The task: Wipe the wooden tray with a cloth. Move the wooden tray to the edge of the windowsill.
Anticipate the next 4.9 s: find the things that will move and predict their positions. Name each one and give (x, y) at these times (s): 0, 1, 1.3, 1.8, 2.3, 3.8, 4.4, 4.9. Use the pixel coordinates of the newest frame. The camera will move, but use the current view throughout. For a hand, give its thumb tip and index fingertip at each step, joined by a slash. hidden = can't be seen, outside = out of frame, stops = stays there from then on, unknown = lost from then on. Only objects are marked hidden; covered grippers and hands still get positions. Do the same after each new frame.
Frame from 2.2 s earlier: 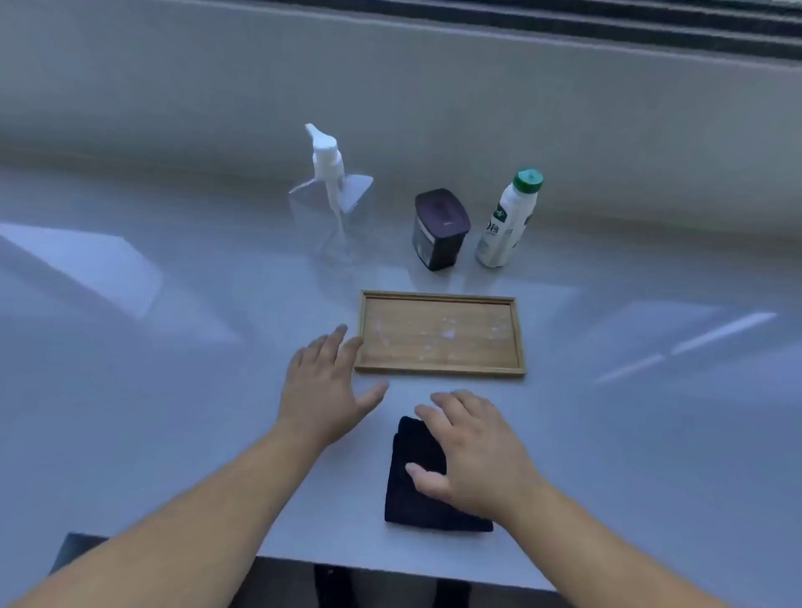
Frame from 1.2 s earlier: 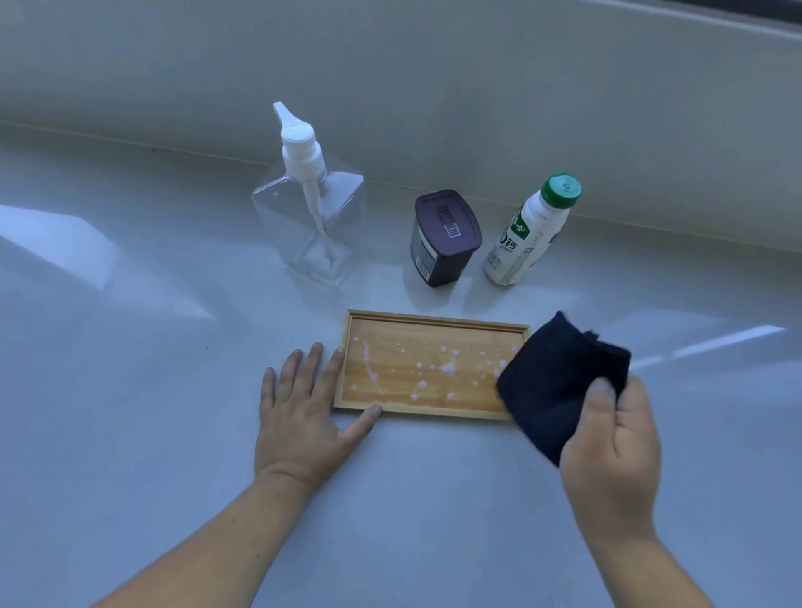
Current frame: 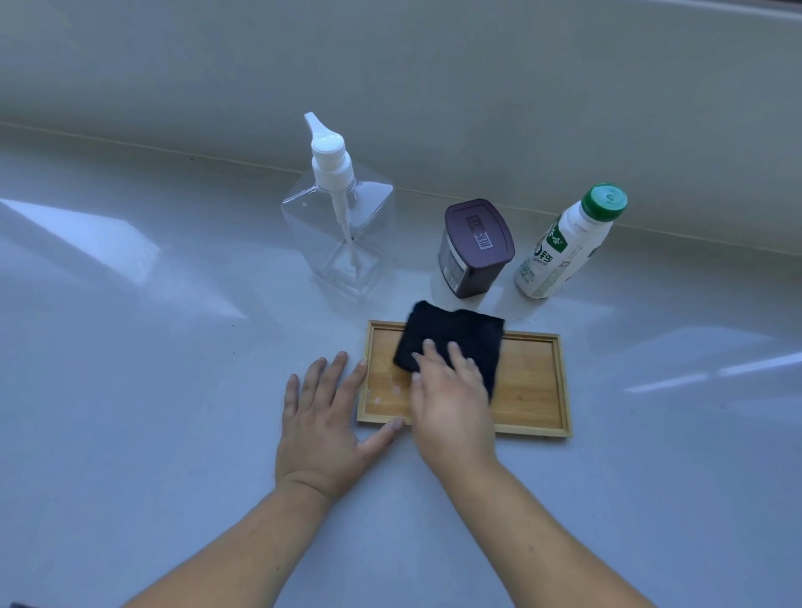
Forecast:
black cloth: (449, 351) (456, 367) (395, 361) (409, 380) (514, 343) (435, 506) stops
wooden tray: (464, 379) (464, 379) (464, 379) (464, 379) (464, 379) (464, 379) (469, 372) (600, 375)
left hand: (396, 416)/(359, 363) (398, 419)/(358, 363) (383, 415)/(354, 365) (394, 416)/(356, 362) (396, 417)/(356, 360) (394, 422)/(355, 357) (381, 338)/(391, 345) (593, 355)/(565, 356)
right hand: (420, 372)/(419, 353) (437, 392)/(439, 377) (381, 373)/(380, 372) (417, 391)/(413, 394) (538, 354)/(524, 351) outside/(407, 594) (607, 375)/(585, 378) outside/(777, 370)

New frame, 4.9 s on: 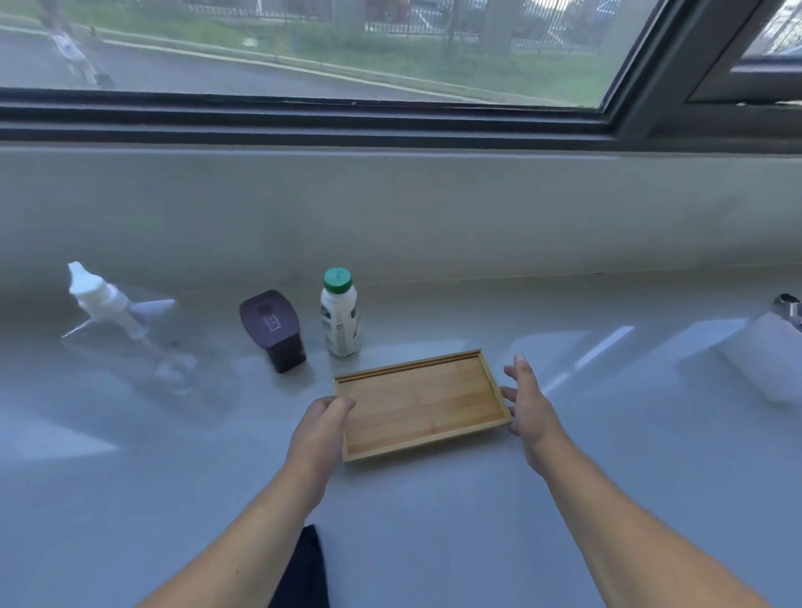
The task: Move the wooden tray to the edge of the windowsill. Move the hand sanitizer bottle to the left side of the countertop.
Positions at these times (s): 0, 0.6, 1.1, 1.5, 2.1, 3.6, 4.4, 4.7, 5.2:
wooden tray: (420, 404) (463, 327) (460, 311) (460, 311) (480, 305) stops
clear pump sanitizer bottle: (140, 338) (140, 338) (140, 338) (140, 338) (140, 338) (59, 357) hidden hidden hidden
left hand: (347, 396)/(348, 401) (425, 299)/(419, 309) (429, 275)/(420, 290) (445, 285)/(425, 293) (300, 413)/(275, 392) (43, 368)/outside unknown
right hand: (519, 356)/(500, 366) (571, 272)/(545, 289) (558, 262)/(540, 277) (539, 279)/(543, 279) (352, 399)/(380, 366) (97, 363)/(112, 360) unknown

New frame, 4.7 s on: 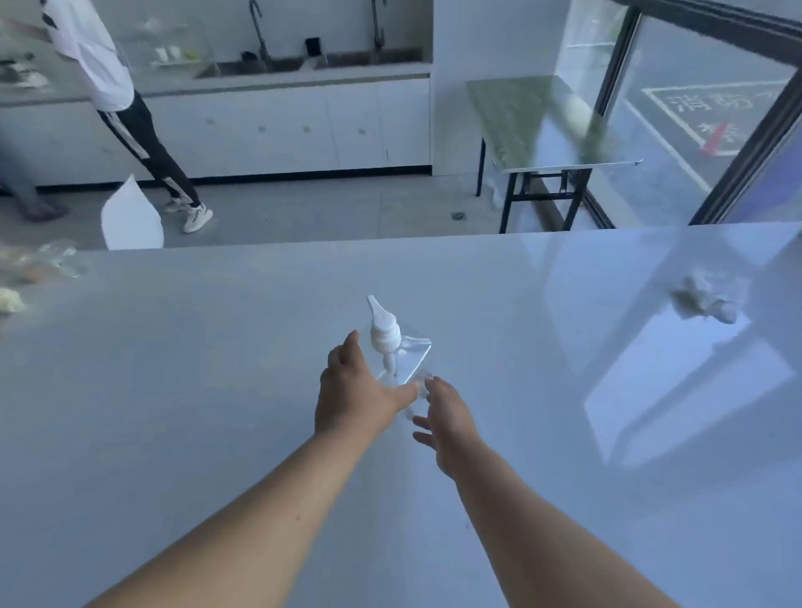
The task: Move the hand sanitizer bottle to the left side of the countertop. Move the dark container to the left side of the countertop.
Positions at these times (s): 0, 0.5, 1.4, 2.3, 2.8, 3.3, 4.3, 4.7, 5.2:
clear pump sanitizer bottle: (395, 364) (335, 377) hidden hidden hidden hidden (326, 380) stops
dark purple container: hidden hidden hidden hidden outside outside (434, 396) (435, 408) hidden
left hand: (423, 382)/(352, 332) (347, 392)/(282, 351) outside unknown
right hand: (428, 383)/(425, 380) (360, 387)/(365, 386) outside unknown

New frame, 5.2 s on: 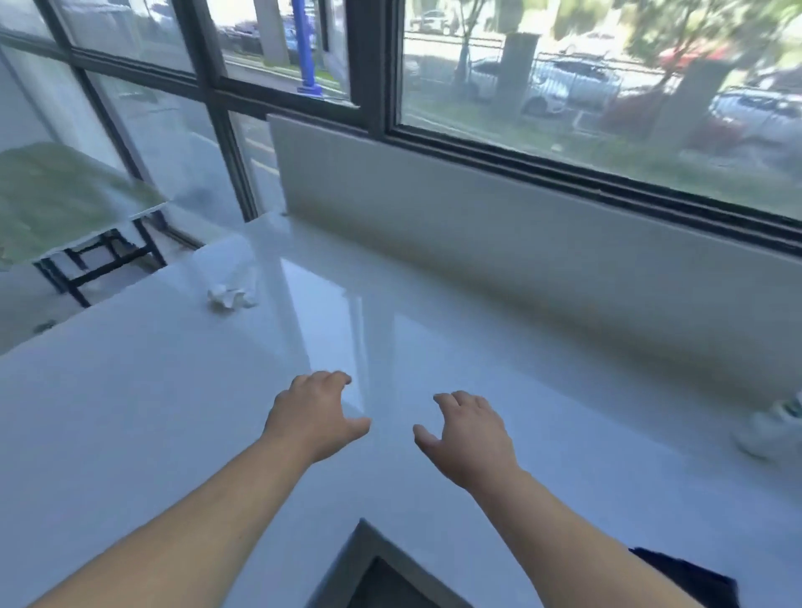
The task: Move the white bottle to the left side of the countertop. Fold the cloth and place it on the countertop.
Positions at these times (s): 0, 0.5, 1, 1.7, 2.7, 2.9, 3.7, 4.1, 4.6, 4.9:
black cloth: (692, 582) (692, 582) (692, 582) (692, 582) (692, 582) (692, 582) (692, 582) (692, 582) outside (687, 590)
white bottle with green cap: (773, 426) (773, 426) (774, 419) (572, 366) outside outside outside hidden hidden hidden
left hand: (366, 419)/(345, 380) outside/(780, 386) outside (607, 373)/(583, 351) outside outside (312, 445)/(298, 415) (639, 593)/(617, 532) outside/(677, 600) (689, 603)/(671, 567)
right hand: (419, 425)/(437, 398) outside outside (586, 386)/(584, 381) (27, 560)/(25, 555) (27, 569)/(19, 569) (330, 454)/(350, 414) (674, 599)/(675, 545) outside outside

